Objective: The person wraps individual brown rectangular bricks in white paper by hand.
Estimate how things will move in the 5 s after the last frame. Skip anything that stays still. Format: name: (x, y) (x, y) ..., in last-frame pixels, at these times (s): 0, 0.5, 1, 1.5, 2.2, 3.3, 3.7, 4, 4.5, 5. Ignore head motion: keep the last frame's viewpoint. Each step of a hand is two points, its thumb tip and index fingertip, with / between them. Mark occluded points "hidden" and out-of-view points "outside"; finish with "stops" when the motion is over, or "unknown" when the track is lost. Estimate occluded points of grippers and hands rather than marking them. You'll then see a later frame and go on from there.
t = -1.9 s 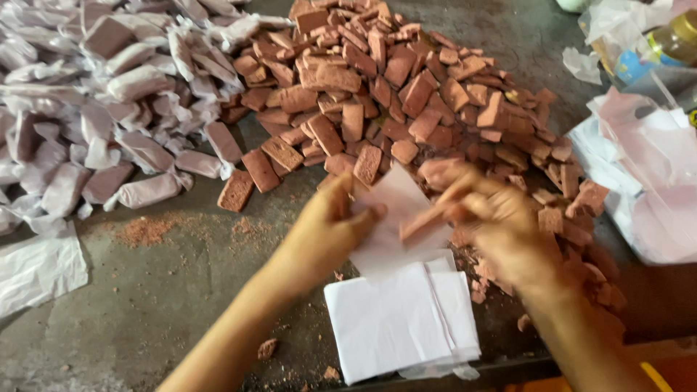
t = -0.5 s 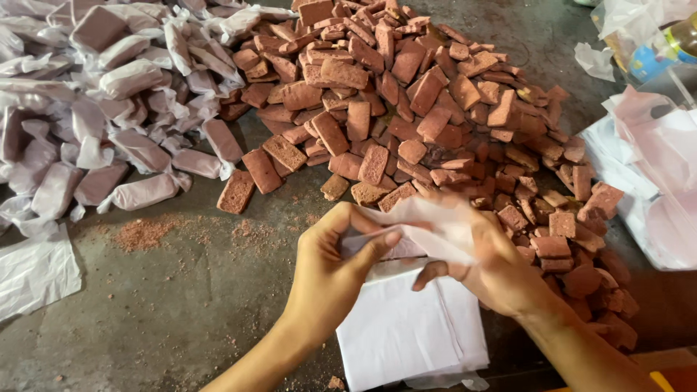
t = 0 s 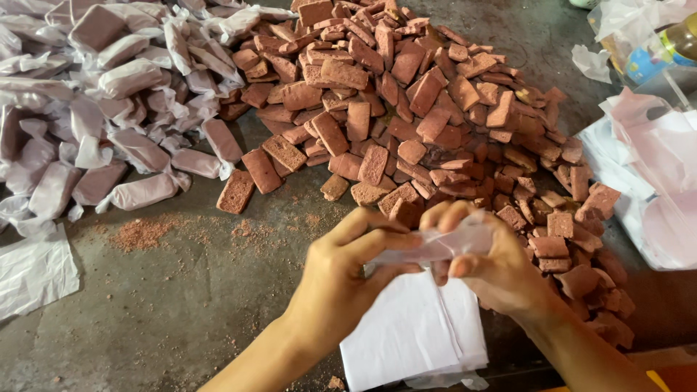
brown rectangular brick: hidden (400, 218) (400, 218) (448, 209) (409, 272) (426, 262) (421, 237) (418, 246) hidden hidden
white wrapping paper sheet: hidden hidden (396, 325) (394, 241) (415, 247) (435, 263) (425, 238) (419, 247) hidden hidden
left hand: (413, 261)/(417, 239) (400, 236)/(392, 263) (383, 299)/(359, 236) (376, 250)/(343, 263) (397, 281)/(390, 225) (418, 285)/(424, 262) (400, 257)/(401, 231) (400, 270)/(407, 247) (324, 203)/(344, 239) (387, 313)/(368, 280)
right hand: (453, 270)/(440, 238) (469, 248)/(474, 245) (443, 230)/(384, 213) (486, 206)/(452, 215) (427, 280)/(416, 265) (461, 261)/(448, 251) (443, 246)/(443, 233) (438, 242)/(440, 223) (454, 215)/(435, 222) (405, 250)/(378, 224)

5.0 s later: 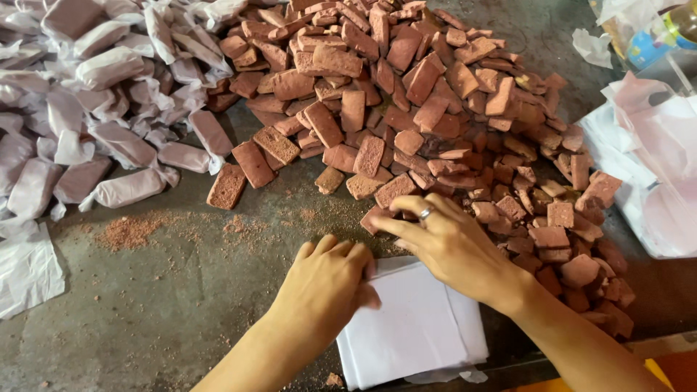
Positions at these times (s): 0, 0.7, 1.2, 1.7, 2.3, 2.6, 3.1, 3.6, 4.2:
brown rectangular brick: (376, 219) (399, 273) (410, 277) (405, 254) (405, 252) (426, 242) (421, 243) (411, 241) (422, 237)
white wrapping paper sheet: (401, 321) (386, 245) (387, 262) (407, 234) (403, 243) (426, 234) (417, 238) (403, 241) (407, 234)
left hand: (383, 305)/(363, 272) (382, 246)/(378, 249) (404, 283)/(401, 217) (393, 273)/(389, 236) (389, 256)/(381, 211) (423, 279)/(420, 227) (404, 245)/(396, 242) (397, 246)/(369, 187) (383, 251)/(343, 170)
right hand: (400, 241)/(372, 215) (411, 285)/(390, 258) (462, 230)/(393, 204) (416, 252)/(414, 267) (409, 264)/(393, 238) (423, 244)/(387, 226) (471, 260)/(418, 175) (418, 251)/(435, 254) (430, 241)/(432, 191)

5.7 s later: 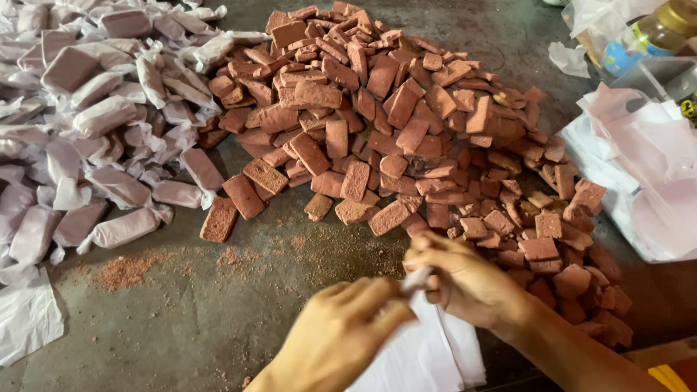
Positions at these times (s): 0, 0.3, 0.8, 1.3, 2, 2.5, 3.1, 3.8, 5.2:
brown rectangular brick: (389, 217) (389, 217) (444, 222) (397, 276) (399, 268) (396, 269) (405, 277) (430, 296) hidden
white wrapping paper sheet: hidden (398, 340) (386, 288) (387, 259) (400, 270) (393, 267) (408, 278) (432, 296) hidden
speckled brown brick: (355, 181) (355, 181) (355, 181) (355, 181) (355, 181) (355, 181) (355, 181) (355, 181) (393, 265)
left hand: (409, 315)/(402, 311) (381, 316)/(368, 270) (363, 278)/(356, 277) (391, 288)/(370, 247) (343, 251)/(353, 215) (381, 272)/(367, 279) (416, 326)/(400, 275) (426, 335)/(409, 320) (385, 284)/(360, 245)
right hand: (410, 256)/(421, 250) (411, 229)/(387, 198) (455, 233)/(453, 184) (409, 277)/(412, 208) (418, 273)/(405, 254) (399, 295)/(421, 280) (431, 274)/(428, 267) (429, 267)/(456, 258) (404, 267)/(406, 257)

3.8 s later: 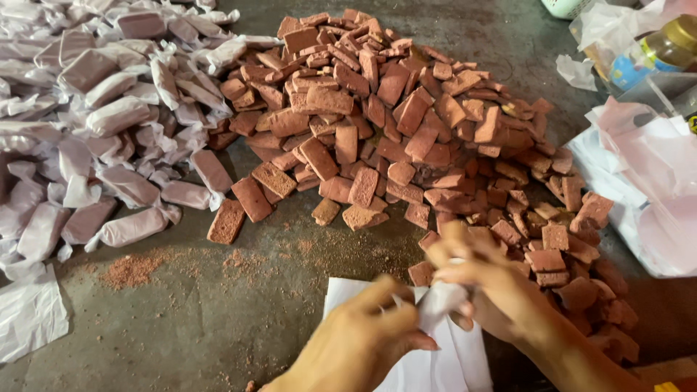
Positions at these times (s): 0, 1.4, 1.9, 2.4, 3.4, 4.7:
speckled brown brick: (363, 186) (400, 273) (397, 292) (398, 265) (425, 276) hidden
white wrapping paper sheet: hidden (389, 251) (407, 271) (402, 261) (428, 276) hidden
tan-brown brick: (364, 217) (364, 217) (364, 217) (364, 217) (364, 217) (406, 232)
white wrapping paper sheet: hidden hidden hidden hidden (406, 348) (396, 331)
left hand: (432, 343)/(415, 327) (392, 291)/(367, 251) (379, 295)/(395, 243) (393, 275)/(374, 286) (393, 292)/(395, 277) (356, 285)/(354, 288)
right hand: (436, 275)/(463, 266) (410, 273)/(412, 264) (411, 295)/(395, 283) (429, 265)/(416, 264) (415, 292)/(412, 282) (400, 248)/(394, 222)

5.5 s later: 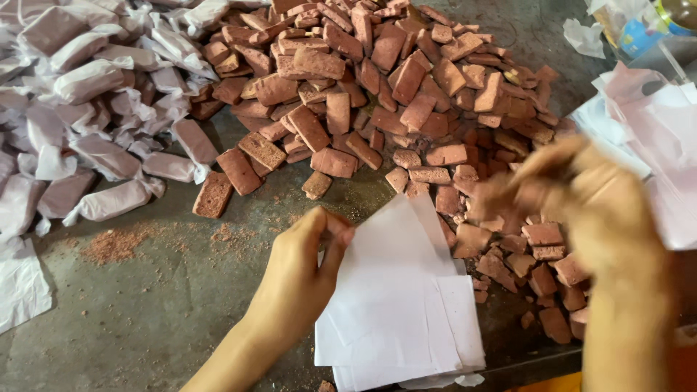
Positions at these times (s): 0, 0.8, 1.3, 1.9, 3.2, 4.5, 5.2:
tan-brown brick: (495, 198) (402, 253) (396, 248) (407, 243) (419, 245) hidden hidden
white wrapping paper sheet: (392, 253) (384, 232) (390, 246) (413, 238) (424, 242) hidden hidden
white wrapping paper sheet: hidden hidden hidden hidden hidden (360, 290) (383, 242)
left hand: (347, 232)/(342, 241) (365, 228)/(367, 239) (390, 261)/(368, 208) (411, 279)/(417, 254) (395, 272)/(394, 256) (338, 272)/(325, 245) (379, 247)/(373, 222)
right hand: (523, 188)/(523, 176) (423, 245)/(425, 235) (440, 258)/(406, 199) (424, 255)/(411, 223) (437, 242)/(439, 246) (446, 245)/(453, 213) (411, 264)/(408, 249)

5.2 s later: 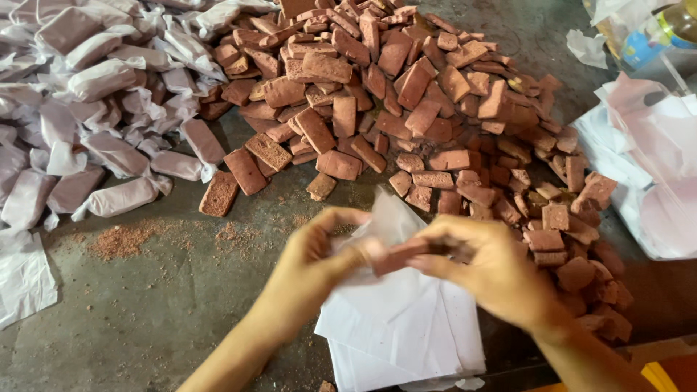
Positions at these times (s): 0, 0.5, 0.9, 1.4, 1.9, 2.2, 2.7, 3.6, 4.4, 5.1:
brown rectangular brick: (401, 257) (399, 268) (402, 254) (414, 242) (395, 240) (398, 257) (408, 246) hidden hidden hidden
white wrapping paper sheet: (383, 245) (401, 256) (393, 246) (404, 249) (386, 242) (398, 257) (408, 244) hidden hidden hidden
speckled brown brick: (432, 179) (432, 179) (432, 179) (432, 179) (432, 179) (432, 179) (432, 179) (432, 179) (457, 192) (402, 256)
white wrapping paper sheet: (388, 214) (388, 214) (388, 214) (388, 214) (388, 214) (388, 214) (388, 214) (386, 239) (391, 236) (394, 241)
left hand: (380, 250)/(374, 225) (398, 278)/(387, 210) (386, 257)/(380, 212) (331, 223)/(323, 179) (389, 249)/(369, 261) (400, 261)/(346, 169) (386, 268)/(387, 220) (385, 272)/(332, 194) (356, 250)/(346, 211) (385, 262)/(372, 215)
right hand: (411, 268)/(408, 253) (436, 279)/(398, 224) (417, 251)/(411, 247) (429, 245)/(424, 233) (408, 267)/(430, 262) (417, 260)/(418, 202) (447, 236)/(436, 251) (415, 240)/(429, 245) (460, 227)/(446, 185) (432, 239)/(401, 196)

